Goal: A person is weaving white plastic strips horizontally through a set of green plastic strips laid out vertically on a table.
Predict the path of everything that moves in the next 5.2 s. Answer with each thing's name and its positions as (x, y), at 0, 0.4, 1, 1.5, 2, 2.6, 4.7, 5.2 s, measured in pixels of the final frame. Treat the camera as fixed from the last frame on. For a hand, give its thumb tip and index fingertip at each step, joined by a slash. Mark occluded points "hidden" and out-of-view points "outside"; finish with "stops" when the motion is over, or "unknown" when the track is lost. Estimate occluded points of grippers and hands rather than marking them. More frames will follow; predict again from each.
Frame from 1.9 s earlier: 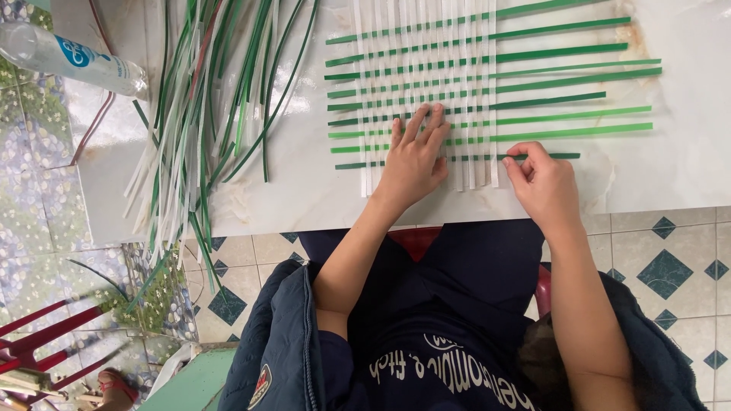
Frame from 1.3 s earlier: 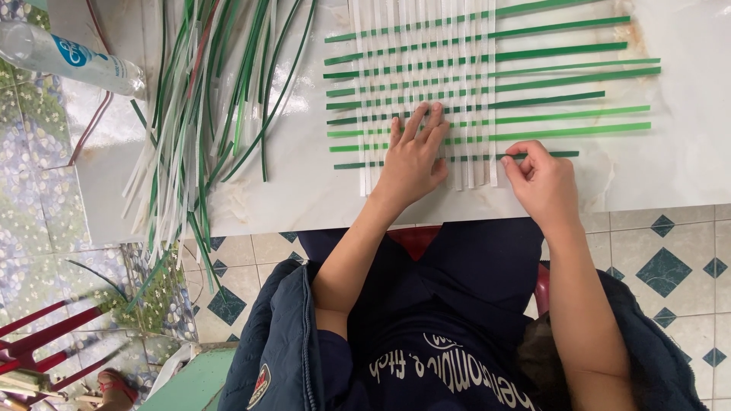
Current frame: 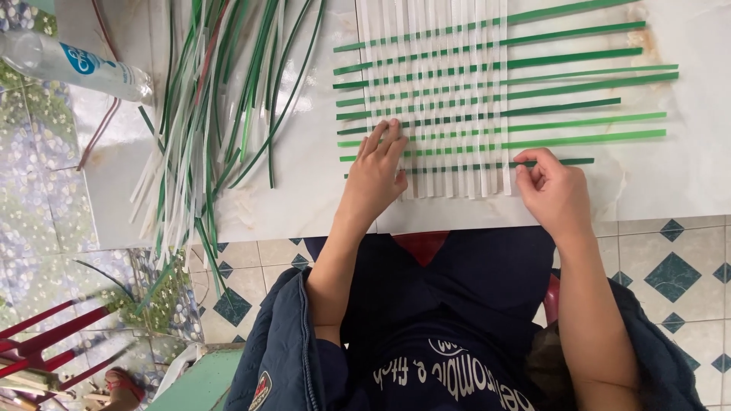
left hand: (398, 174)/(405, 139) (399, 174)/(406, 139) (399, 175)/(415, 140) (398, 173)/(415, 138) (398, 173)/(416, 139) (411, 146)/(412, 127) unknown
right hand: (523, 169)/(519, 166) (524, 169)/(518, 165) (518, 169)/(511, 144) (517, 167)/(509, 145) (524, 160)/(510, 144) (527, 103)/(513, 89) (443, 144)/(459, 105) (442, 143)/(459, 106)

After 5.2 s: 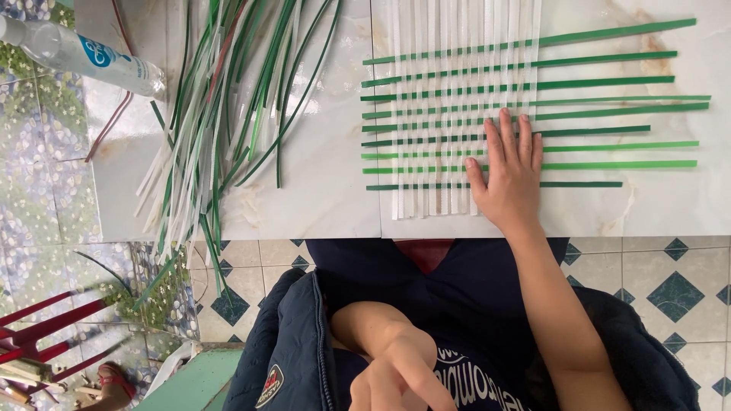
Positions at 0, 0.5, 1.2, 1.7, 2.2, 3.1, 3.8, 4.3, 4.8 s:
translucent white plastic strip: hidden hidden hidden hidden hidden hidden hidden (255, 62) (549, 119)

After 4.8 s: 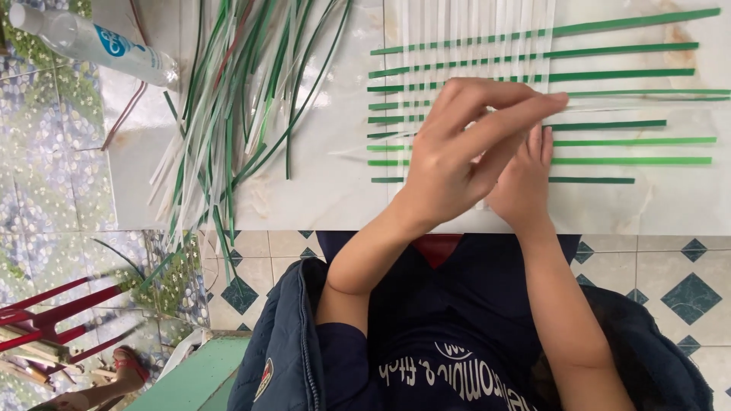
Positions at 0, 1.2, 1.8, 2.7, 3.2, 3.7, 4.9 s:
translucent white plastic strip: (548, 108) (567, 118) (560, 102) (549, 104) stops
left hand: (518, 117)/(544, 98) (490, 158)/(489, 103) (488, 192)/(486, 153) (485, 197)/(484, 160) (487, 197)/(483, 162) (517, 221)/(536, 201) (518, 222)/(533, 201)
right hand: (482, 155)/(502, 115) (564, 194)/(549, 190) (548, 172)/(561, 138) (544, 168)/(554, 155) stops

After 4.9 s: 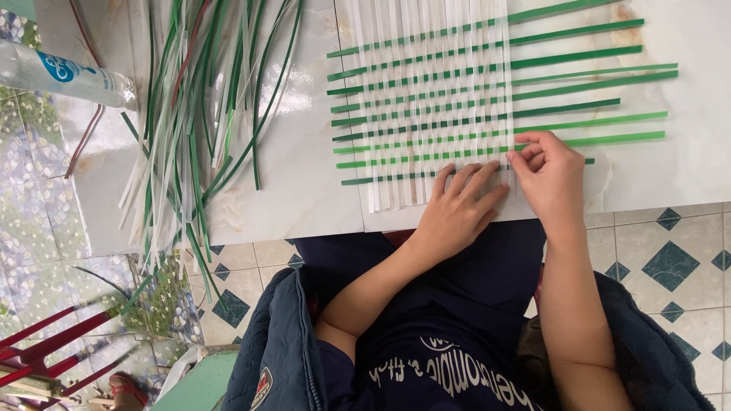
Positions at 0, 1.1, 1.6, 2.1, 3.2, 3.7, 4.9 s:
translucent white plastic strip: (508, 87) (508, 88) (507, 86) (594, 96) (466, 162) (455, 198) (617, 233)
left hand: (490, 211)/(502, 189) (489, 211)/(503, 190) (490, 213)/(504, 190) (493, 212)/(509, 185) (356, 182)/(358, 167) (354, 176)/(370, 172) (513, 164)/(527, 148)
right hand: (513, 152)/(518, 141) (512, 151)/(518, 146) (515, 149)/(520, 149) (584, 167)/(588, 176) (594, 249)/(597, 254) (584, 250)/(586, 252) (614, 231)/(609, 233)

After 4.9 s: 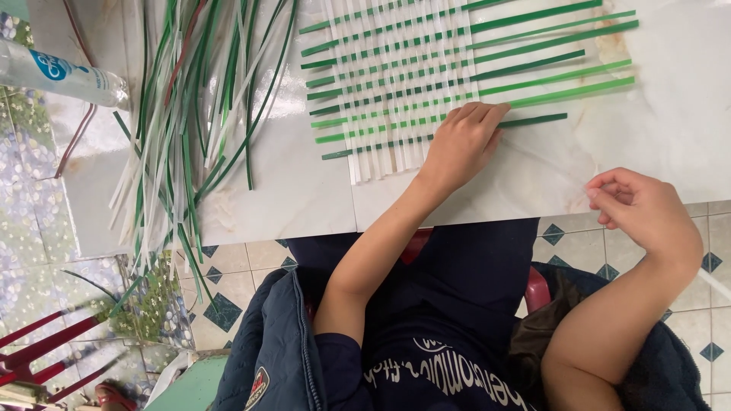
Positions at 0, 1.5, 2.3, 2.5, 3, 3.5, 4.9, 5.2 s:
translucent white plastic strip: (594, 192) (605, 202) (576, 202) (576, 202) (595, 195) (588, 190) (567, 173) (562, 172)
left hand: (492, 131)/(504, 112) (495, 133)/(506, 107) (463, 98)/(489, 96) (464, 98)/(492, 89) (510, 90)/(528, 79) (516, 87)/(540, 76) (495, 79)/(512, 63) (485, 91)/(514, 67)
right hand: (592, 192)/(588, 196) (583, 180)/(578, 193) (567, 184)/(561, 203) (571, 185)/(567, 202) (600, 184)/(587, 199) (579, 176)/(582, 204) (565, 165)/(560, 176) (557, 164)/(557, 172)

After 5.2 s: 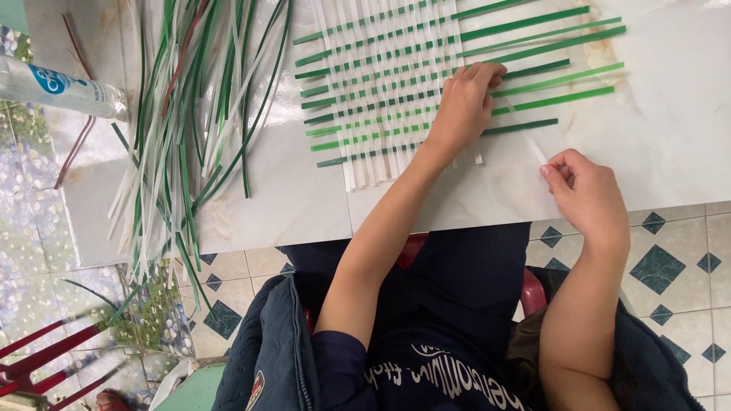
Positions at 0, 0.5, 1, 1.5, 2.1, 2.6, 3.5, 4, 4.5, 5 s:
translucent white plastic strip: (552, 176) (538, 160) (552, 175) (553, 170) stops
left hand: (475, 97)/(502, 73) (474, 87)/(495, 62) (450, 73)/(477, 60) (455, 72)/(480, 67) (489, 58)/(502, 52) (484, 60)/(504, 49) (474, 63)/(502, 49) (487, 72)/(505, 60) (477, 72)/(500, 56) (502, 73)/(508, 59)
right hand: (547, 169)/(547, 176) (532, 158)/(535, 166) (549, 190)/(556, 182) (559, 187)/(559, 183) (560, 186)/(559, 185) (562, 184)/(559, 187) (559, 180)/(557, 188) (562, 192)/(557, 205) (565, 178)/(564, 200) (560, 180)/(559, 203)

